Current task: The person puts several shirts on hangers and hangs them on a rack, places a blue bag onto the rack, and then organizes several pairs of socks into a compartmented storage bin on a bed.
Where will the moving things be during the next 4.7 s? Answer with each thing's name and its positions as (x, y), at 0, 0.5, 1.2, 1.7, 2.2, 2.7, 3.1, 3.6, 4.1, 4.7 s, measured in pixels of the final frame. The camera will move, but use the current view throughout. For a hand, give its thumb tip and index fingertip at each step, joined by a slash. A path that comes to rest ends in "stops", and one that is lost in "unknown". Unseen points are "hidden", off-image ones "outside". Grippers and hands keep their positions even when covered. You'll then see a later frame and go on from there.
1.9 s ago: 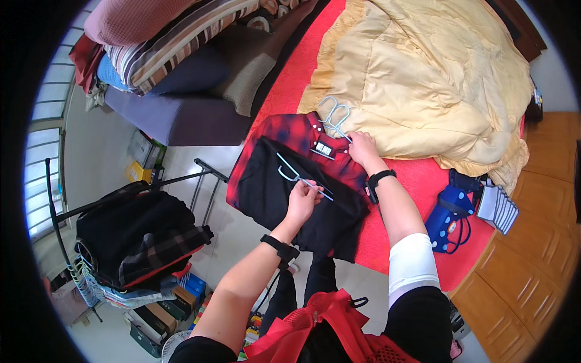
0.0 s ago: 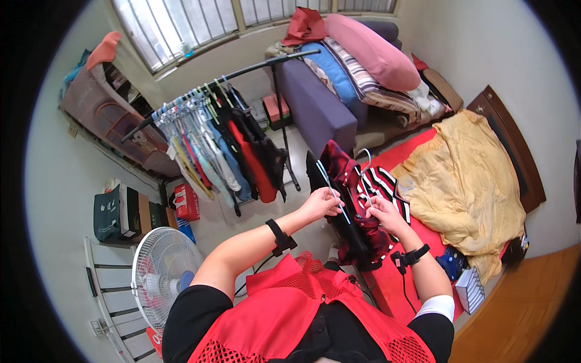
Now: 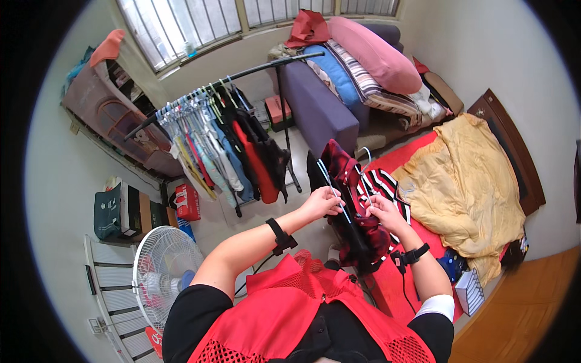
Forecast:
black shirt on a hanger: (341, 222) (318, 189) (290, 135) (273, 133) (266, 138) (263, 143) (270, 143) stops
red plaid shirt on a hanger: (354, 195) (332, 173) (311, 116) (295, 113) (286, 121) (282, 129) (286, 125) (286, 125) (274, 134) (272, 136)
left hand: (340, 198)/(339, 196) (312, 155)/(312, 153) (277, 103)/(277, 101) (259, 100)/(259, 98) (249, 108)/(250, 106) (249, 109)/(245, 109) (261, 110)/(258, 106) (319, 179)/(318, 176) (319, 180)/(313, 164) (313, 198)/(308, 182)
right hand: (369, 208)/(366, 205) (334, 164)/(331, 161) (294, 105)/(290, 103) (275, 104)/(272, 102) (263, 115)/(260, 113) (257, 119)/(255, 113) (286, 119)/(289, 109) (348, 184)/(351, 177) (321, 186)/(324, 172) (315, 212)/(312, 205)

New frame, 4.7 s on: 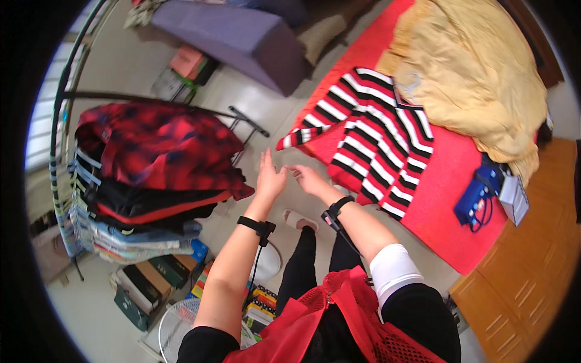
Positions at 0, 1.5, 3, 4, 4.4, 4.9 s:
red, black and white striped shirt on a hanger: (381, 141) (410, 144) (233, 192) (178, 115) (188, 97) (188, 111)
left hand: (284, 166)/(265, 147) (419, 112)/(410, 109) (204, 148)/(211, 133) (108, 83)/(115, 77) (122, 85)/(126, 80) (128, 95)/(127, 90)
right hand: (299, 177)/(291, 168) (428, 133)/(427, 128) (264, 205)/(248, 184) (126, 113)/(121, 102) (145, 107)/(141, 93) (147, 122)/(138, 108)

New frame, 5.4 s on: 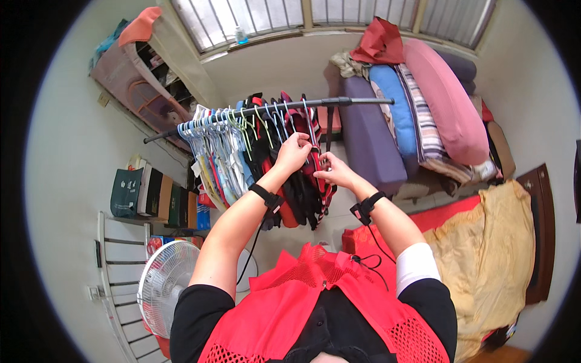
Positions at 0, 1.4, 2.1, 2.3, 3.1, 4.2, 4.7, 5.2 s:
blue polka-dot tote bag: (419, 342) (419, 342) (419, 342) (419, 342) (411, 348) outside outside outside
small navy shoulder bag: (439, 334) (439, 334) (439, 334) (439, 334) (439, 334) (439, 334) (439, 334) (416, 344)
left hand: (309, 145)/(307, 138) (393, 361)/(394, 358) outside/(393, 362) outside/(400, 361) outside/(389, 356) outside (386, 358)/(390, 357) (421, 348)/(426, 345)
right hand: (315, 175)/(319, 161) outside outside outside (399, 361)/(396, 362) outside outside outside

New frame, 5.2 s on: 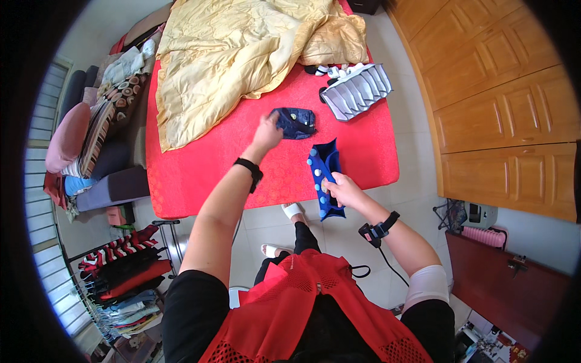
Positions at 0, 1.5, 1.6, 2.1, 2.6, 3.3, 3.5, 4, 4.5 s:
blue polka-dot tote bag: (326, 180) (196, 245) (185, 246) (140, 278) (145, 313) (151, 351) (150, 355) (145, 355) (140, 354)
small navy shoulder bag: (296, 123) (269, 143) stops
left hand: (278, 125)/(277, 115) (158, 274)/(165, 270) (151, 281)/(159, 277) (140, 306)/(146, 303) (139, 341)/(143, 338) outside/(137, 361) outside outside (126, 362)/(129, 360)
right hand: (325, 182)/(328, 187) (167, 290)/(170, 290) (162, 294)/(166, 295) (147, 314)/(151, 313) (144, 342)/(147, 342) (137, 362)/outside outside outside (128, 362)/outside

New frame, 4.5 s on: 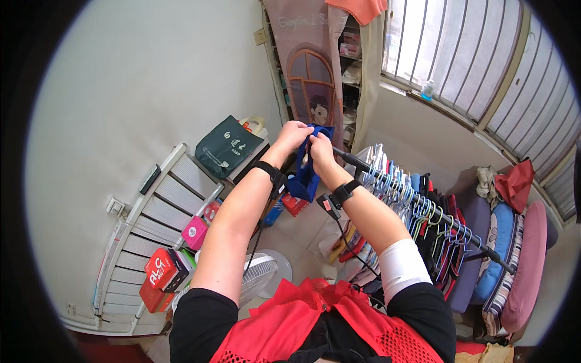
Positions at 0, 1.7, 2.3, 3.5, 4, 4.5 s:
blue polka-dot tote bag: (306, 172) (328, 196) stops
left hand: (312, 127)/(310, 132) (399, 277)/(399, 277) outside outside outside outside
right hand: (309, 136)/(307, 137) (398, 287)/(396, 281) outside outside outside outside

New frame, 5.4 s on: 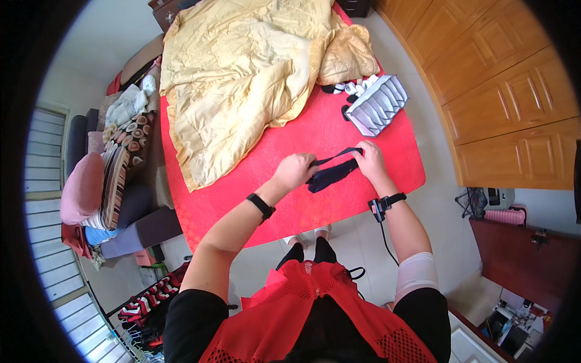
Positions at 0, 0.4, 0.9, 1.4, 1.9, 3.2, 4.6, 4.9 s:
small navy shoulder bag: (332, 175) (317, 176) (274, 248) (220, 325) outside outside outside outside
left hand: (316, 167)/(310, 163) (298, 183)/(294, 177) (255, 224)/(241, 219) (211, 307)/(221, 303) (184, 350)/(192, 347) outside outside outside
right hand: (352, 150)/(359, 150) (334, 150)/(336, 145) (240, 194)/(232, 200) (206, 301)/(199, 303) (191, 347)/(190, 350) outside outside outside

